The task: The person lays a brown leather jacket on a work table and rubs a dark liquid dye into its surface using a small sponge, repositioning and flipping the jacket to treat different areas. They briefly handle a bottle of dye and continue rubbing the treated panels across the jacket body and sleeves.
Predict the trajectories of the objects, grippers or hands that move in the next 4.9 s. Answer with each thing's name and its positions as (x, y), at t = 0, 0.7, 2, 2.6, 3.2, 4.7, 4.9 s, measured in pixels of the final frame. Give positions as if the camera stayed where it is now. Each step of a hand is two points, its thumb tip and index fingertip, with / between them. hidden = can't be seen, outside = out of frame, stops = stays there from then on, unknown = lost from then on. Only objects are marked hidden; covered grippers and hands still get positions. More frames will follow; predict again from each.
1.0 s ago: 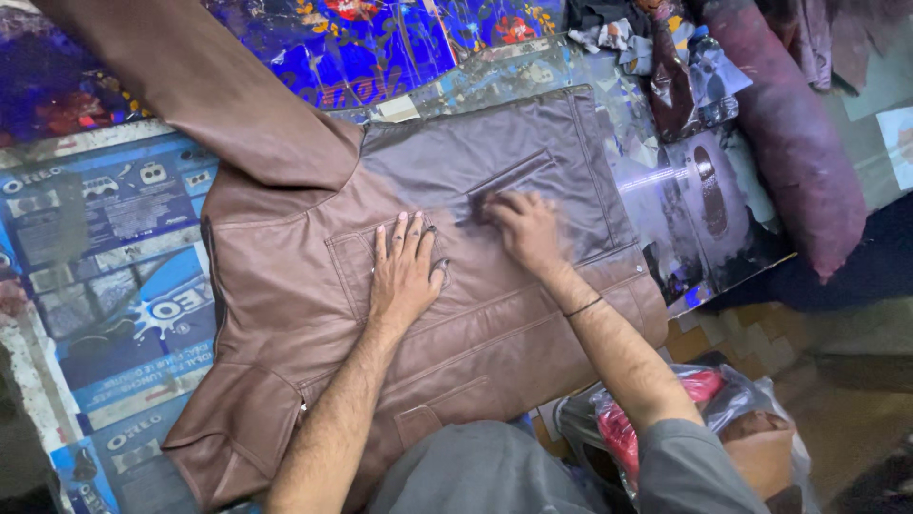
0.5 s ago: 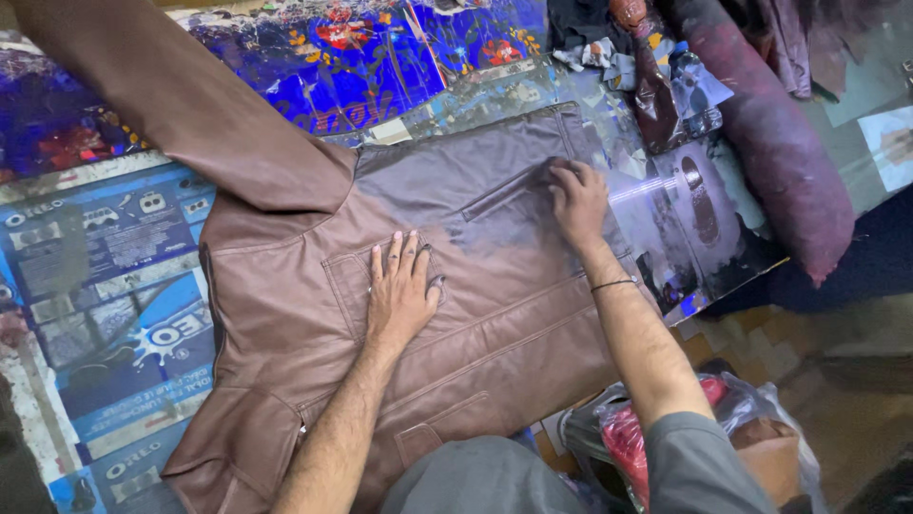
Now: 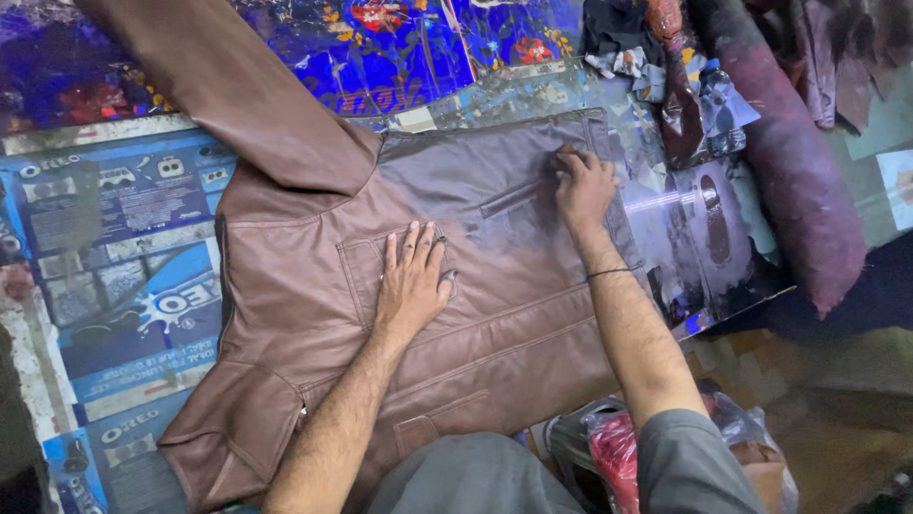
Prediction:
small dark dye sponge: (565, 156) (466, 208) (578, 209) (711, 244) (737, 231) (539, 282) (588, 265)
left hand: (451, 280)/(440, 241) (451, 280)/(440, 241) (447, 275)/(435, 237) (427, 272)/(414, 241) (433, 276)/(412, 237) (457, 324)/(436, 269) (460, 325)/(437, 270)
right hand: (552, 175)/(548, 158) (489, 220)/(479, 206) (587, 212)/(580, 194) (708, 238)/(723, 223) (724, 240)/(727, 225) (559, 293)/(549, 283) (576, 280)/(569, 270)

